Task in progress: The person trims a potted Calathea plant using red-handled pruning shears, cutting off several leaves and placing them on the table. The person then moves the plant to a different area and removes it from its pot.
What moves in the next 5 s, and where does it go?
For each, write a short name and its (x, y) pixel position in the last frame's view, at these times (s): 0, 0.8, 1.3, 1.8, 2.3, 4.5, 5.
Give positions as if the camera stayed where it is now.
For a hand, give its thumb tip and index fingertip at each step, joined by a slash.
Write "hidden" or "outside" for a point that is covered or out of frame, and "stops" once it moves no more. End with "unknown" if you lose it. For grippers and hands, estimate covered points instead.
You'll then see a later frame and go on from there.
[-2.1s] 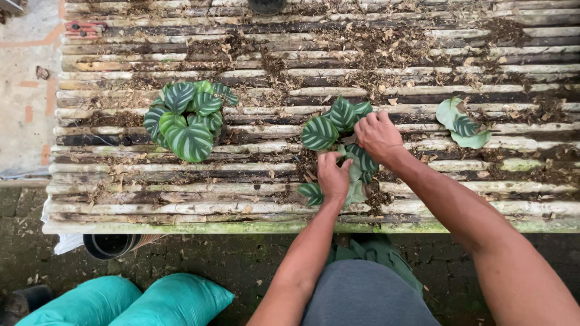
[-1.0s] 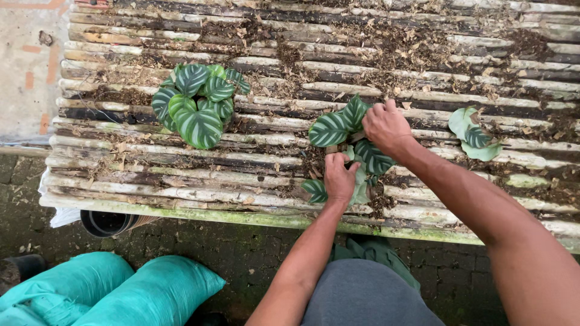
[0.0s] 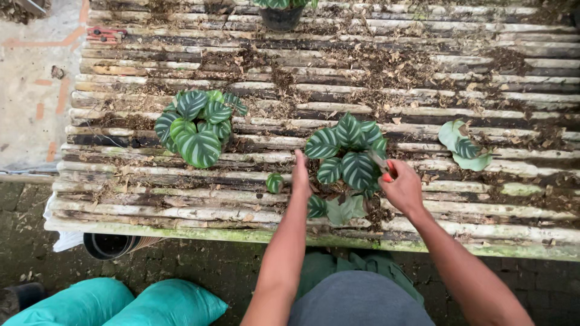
potted Calathea with dark striped leaves: (346, 154) (346, 154) (351, 153) (353, 163) (361, 167) outside outside
red-handled pruning shears: (382, 167) (431, 202) (403, 184) (396, 187) (404, 203) hidden (559, 170)
left hand: (296, 150)/(302, 155) (294, 154)/(284, 148) (321, 166)/(319, 157) (341, 195)/(322, 181) (350, 202)/(342, 186) (542, 4)/outside (551, 6)/(539, 3)
right hand: (383, 176)/(385, 171) (414, 206)/(420, 196) (395, 178)/(391, 174) (378, 182)/(386, 187) (390, 201)/(392, 197) unknown

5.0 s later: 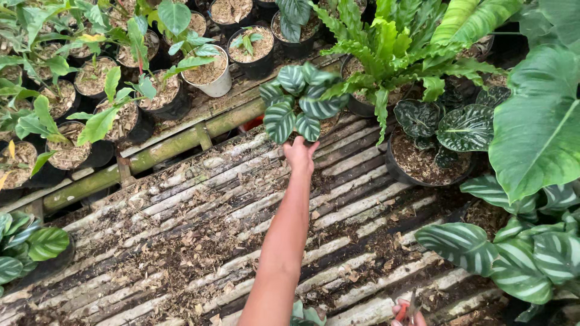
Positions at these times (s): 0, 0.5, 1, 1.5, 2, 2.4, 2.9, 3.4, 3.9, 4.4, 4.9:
red-handled pruning shears: (408, 311) (400, 308) (405, 315) (399, 302) (313, 294) (287, 297) outside outside (292, 324) outside outside
broad pale green cut leaf: (317, 323) (317, 323) (317, 323) (317, 323) (317, 323) (317, 323) (317, 323) (301, 319) (291, 325) outside outside
cut leaf with gray-green underside: (283, 303) (283, 303) (283, 303) (283, 303) (283, 303) (278, 310) outside outside outside outside outside
left hand: (301, 135)/(295, 130) (300, 134)/(295, 129) (297, 134)/(296, 134) (301, 178)/(300, 176) outside outside outside outside outside outside outside
right hand: (385, 306)/(396, 284) (380, 307)/(390, 283) (383, 309)/(391, 287) (379, 302)/(385, 285) (305, 300)/(311, 285) (285, 312)/(297, 293) outside outside outside outside outside

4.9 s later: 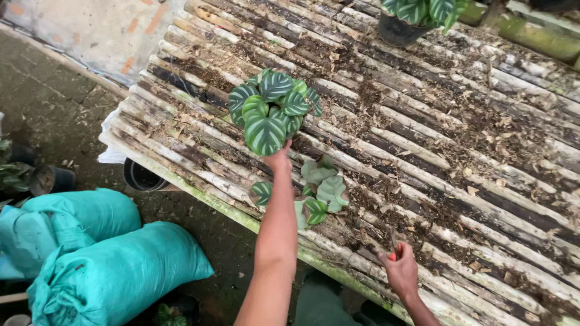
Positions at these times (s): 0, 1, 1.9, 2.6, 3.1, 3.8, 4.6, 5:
potted Calathea with bright and dark green leaves: (272, 109) (407, 218) (390, 215) stops
red-handled pruning shears: (392, 253) (512, 279) (521, 314) outside (513, 299) (474, 294) (455, 258) (487, 245)
left hand: (275, 143)/(265, 140) (385, 261)/(386, 247) (467, 263)/(471, 247) (451, 224)/(449, 220) (451, 269)/(467, 250) (425, 269)/(429, 257) (421, 258)/(414, 254) (418, 256)/(416, 253)
right hand: (380, 253)/(393, 248) (465, 263)/(472, 255) (481, 294)/(491, 287) (469, 312)/(480, 305) (462, 276)/(469, 271) (436, 276)/(431, 293) (437, 250)/(441, 250) (446, 238)/(449, 240)

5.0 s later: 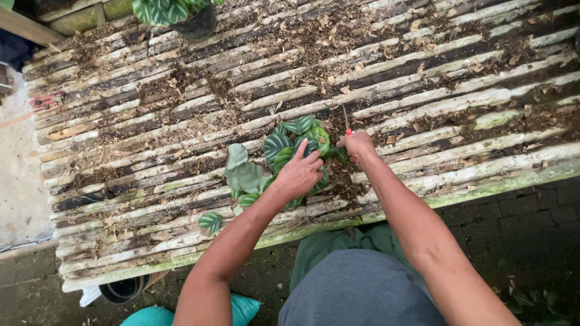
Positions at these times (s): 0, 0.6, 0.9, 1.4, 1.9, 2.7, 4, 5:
red-handled pruning shears: (349, 130) (355, 140) (382, 162) (386, 165) stops
left hand: (315, 178)/(315, 177) (321, 173)/(324, 164) (347, 217)/(354, 208) (326, 198)/(339, 183) (316, 175)/(331, 161) (314, 177)/(322, 167) (269, 153)/(270, 145) (264, 180)/(271, 171)
right hand: (339, 145)/(342, 144) (352, 153)/(354, 155) (374, 169)/(387, 166) (344, 160)/(348, 159) (337, 140)/(330, 144) (346, 186)/(334, 173) (327, 156)/(328, 142) (326, 127)/(319, 123)

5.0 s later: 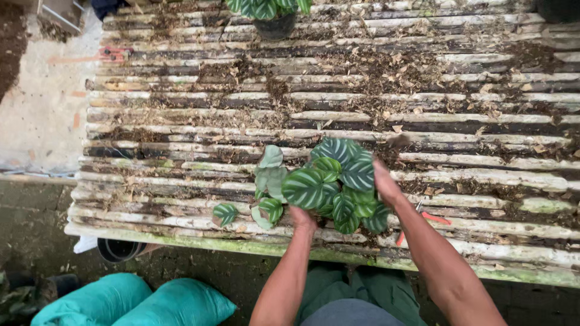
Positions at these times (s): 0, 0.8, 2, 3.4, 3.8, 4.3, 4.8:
potted Calathea with bright and dark green leaves: (337, 184) (362, 189) (371, 165) (344, 163) (350, 164) stops
left hand: (294, 190)/(303, 184) (318, 198)/(318, 186) (347, 205)/(361, 185) (338, 201)/(341, 184) (349, 206)/(347, 199) (378, 216)/(393, 206) (365, 195)/(372, 187)
right hand: (375, 160)/(368, 153) (415, 210)/(418, 204) (374, 197)/(382, 186) (356, 193)/(374, 165) (381, 196)/(405, 170) (400, 237)/(435, 209) (404, 233)/(419, 225)

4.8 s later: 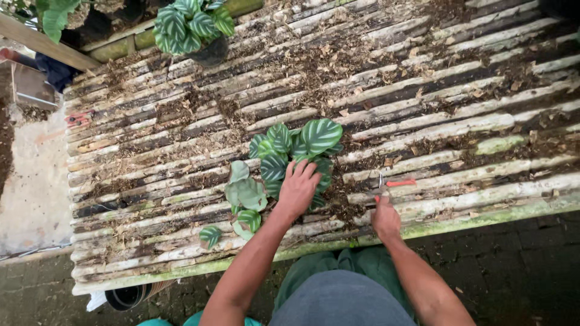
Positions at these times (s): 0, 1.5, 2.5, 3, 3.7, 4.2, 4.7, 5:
red-handled pruning shears: (383, 186) (352, 178) (338, 176) (368, 197) (318, 194) (315, 190) stops
left hand: (313, 181)/(318, 172) (302, 168)/(307, 170) (296, 171)/(299, 160) (298, 178)/(299, 175) (286, 180)/(290, 157) stops
right hand: (374, 206)/(385, 195) (360, 187)/(362, 182) (340, 178)/(344, 175) (366, 207)/(369, 199) (319, 204)/(329, 202) (319, 192)/(330, 183) stops

